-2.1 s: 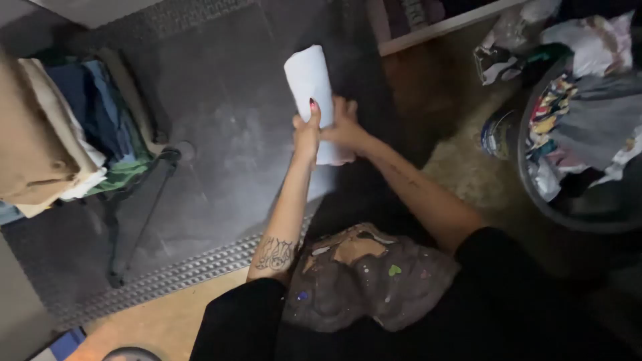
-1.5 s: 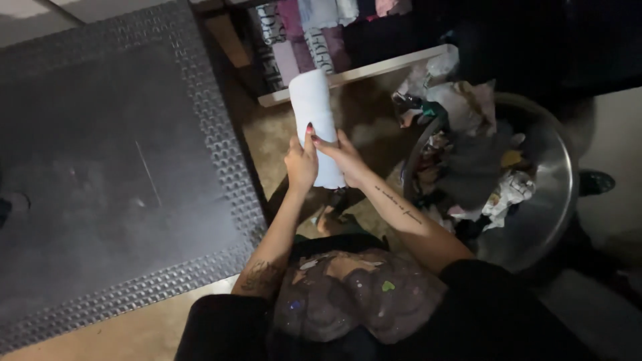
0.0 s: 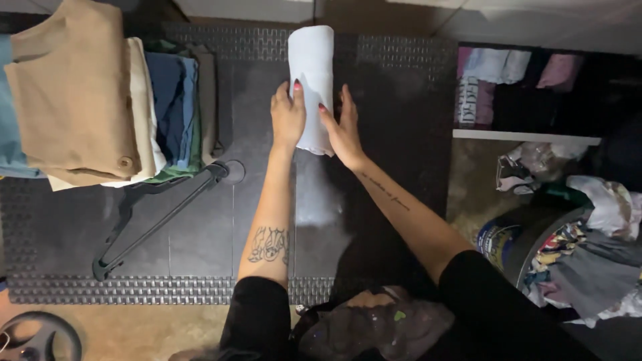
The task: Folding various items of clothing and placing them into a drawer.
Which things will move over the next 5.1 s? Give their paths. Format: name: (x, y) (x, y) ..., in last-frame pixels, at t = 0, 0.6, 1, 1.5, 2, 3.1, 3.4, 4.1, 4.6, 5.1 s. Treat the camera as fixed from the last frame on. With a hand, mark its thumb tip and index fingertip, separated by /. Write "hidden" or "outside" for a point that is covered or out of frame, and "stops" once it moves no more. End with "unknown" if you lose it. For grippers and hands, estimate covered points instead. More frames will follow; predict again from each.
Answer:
white rolled garment: (312, 90) (415, 159) stops
gray garment: (600, 273) (600, 273) (600, 273) (622, 320) (616, 332) (378, 188) (360, 200) (398, 201) (409, 206) (384, 199)
left hand: (298, 85)/(284, 81) (409, 123)/(402, 97) (539, 183)/(539, 169) (622, 317)/(615, 312) (626, 332)/(607, 298) (316, 186)/(297, 180) (319, 196)/(296, 189) (306, 200)/(287, 195) (348, 219)/(341, 207) (429, 231)/(438, 212)
right hand: (322, 109)/(347, 86) (435, 117)/(455, 100) (582, 222)/(588, 211) (608, 338)/(638, 355) outside (342, 246)/(333, 225) (378, 222)/(384, 196) (421, 208)/(413, 194) (443, 220)/(451, 210) (469, 206)/(491, 196)

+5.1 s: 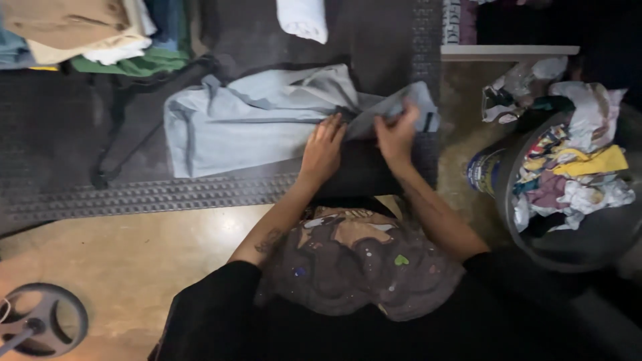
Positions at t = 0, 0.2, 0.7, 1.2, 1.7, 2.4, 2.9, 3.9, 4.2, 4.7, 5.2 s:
gray garment: (296, 120) (263, 118) (237, 112) (257, 114) (288, 117) (277, 121) (287, 131) (327, 135) (345, 129) (313, 141) (286, 139)
left hand: (340, 147)/(344, 124) (332, 144)/(335, 125) (310, 154)/(318, 129) (280, 137)/(268, 122) (313, 159)/(310, 143) (293, 167)/(300, 162) (215, 103)/(177, 96) (226, 125)/(223, 106) (234, 116)/(228, 101) (367, 123)/(361, 97) (329, 123)/(311, 96)
right hand: (378, 116)/(399, 103) (354, 108)/(361, 101) (368, 124)/(369, 121) (349, 131)/(350, 103) (375, 130)/(374, 121) (363, 159)/(353, 144) (323, 88)/(329, 68) (376, 124)/(383, 110) (392, 123)/(396, 111) (423, 97)/(435, 87) (395, 110)/(415, 95)

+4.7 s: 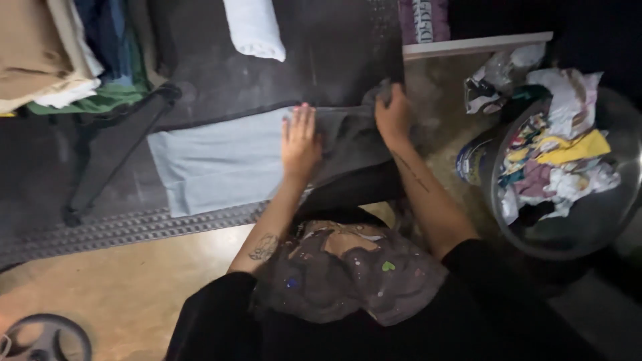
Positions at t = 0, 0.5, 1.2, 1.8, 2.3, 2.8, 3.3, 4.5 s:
gray garment: (269, 155) (239, 156) (214, 161) (192, 161) (201, 166) (199, 162) (207, 162) (235, 158)
left hand: (320, 132)/(311, 108) (281, 137)/(259, 112) (310, 144)/(289, 115) (254, 124)/(270, 115) (263, 143)/(253, 118) (267, 132)/(267, 120) (272, 129)/(265, 112) (274, 115)/(251, 103)
right hand: (377, 100)/(387, 90) (348, 117)/(365, 100) (347, 158)/(349, 136) (302, 125)/(302, 113) (300, 147)/(289, 129) (286, 154)/(291, 120) (293, 153)/(306, 127) (279, 160)/(284, 140)

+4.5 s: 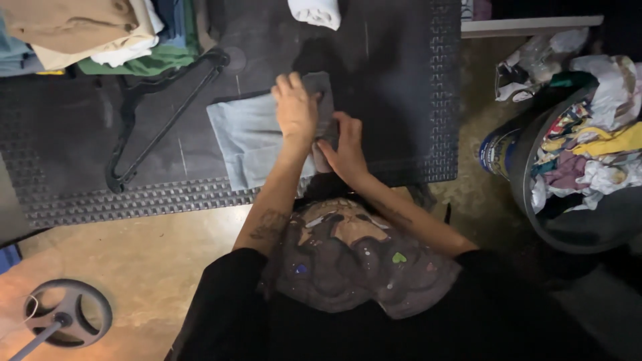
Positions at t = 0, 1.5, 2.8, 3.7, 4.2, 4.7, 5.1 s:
white rolled garment: (315, 11) (315, 11) outside outside outside outside outside
gray garment: (276, 135) (303, 128) outside outside outside outside outside
left hand: (318, 94)/(296, 80) (302, 121)/(274, 119) outside outside outside outside outside
right hand: (321, 142)/(329, 120) (314, 146)/(326, 124) outside outside outside outside outside

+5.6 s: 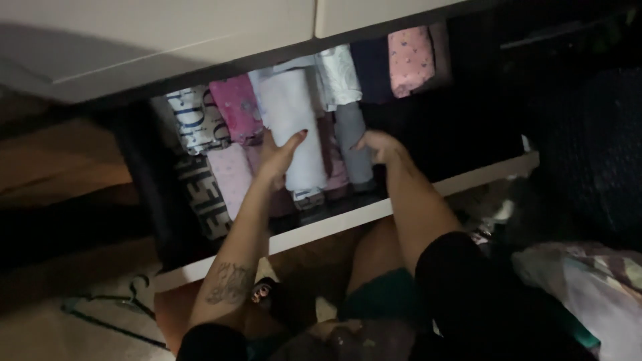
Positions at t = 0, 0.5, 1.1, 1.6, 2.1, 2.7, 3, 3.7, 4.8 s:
white rolled garment: (294, 130) (295, 138) (298, 104) (319, 90) (313, 104) (333, 132) stops
gray garment: (353, 143) (340, 148) (364, 156) stops
pastel multicolored garment: (587, 291) (587, 291) (587, 291) (587, 291) (587, 291) (587, 291) (587, 291) (534, 247) outside
left hand: (303, 131)/(281, 124) (299, 135)/(274, 138) (280, 76)/(274, 77) (302, 55)/(298, 54) (289, 91)/(275, 82) (373, 194)/(360, 177) (466, 228)/(457, 208) (484, 248)/(474, 245) (232, 341)/(216, 298)
right hand: (355, 147)/(354, 143) (338, 143)/(349, 118) (285, 100)/(297, 75) (307, 74)/(319, 46) (314, 100)/(331, 75) (398, 215)/(419, 192) (495, 265)/(525, 255) (538, 288)/(543, 295) (285, 328)/(274, 302)

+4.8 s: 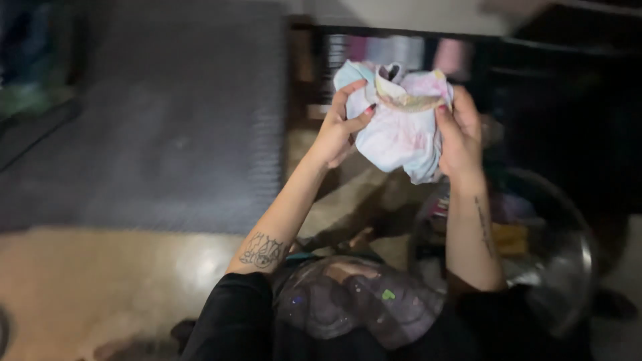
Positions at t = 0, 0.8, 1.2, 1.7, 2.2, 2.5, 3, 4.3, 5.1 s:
pastel multicolored garment: (398, 120) (161, 112) (156, 109) (212, 130) (221, 136) (210, 133) (226, 125) (241, 146) (246, 155)
left hand: (372, 114)/(367, 83) (167, 134)/(171, 135) (163, 117)/(140, 100) (173, 128)/(155, 113) (155, 145)/(125, 148) (194, 135)/(155, 122) (210, 133)/(192, 99) (225, 163)/(201, 149) (218, 176)/(218, 163)
right hand: (440, 106)/(438, 88) (228, 147)/(223, 112) (256, 124)/(238, 110) (269, 158)/(271, 133) (310, 169)/(314, 146) (318, 154)/(319, 146) (335, 146)/(334, 139) (305, 178)/(307, 170) (304, 177)/(297, 164)

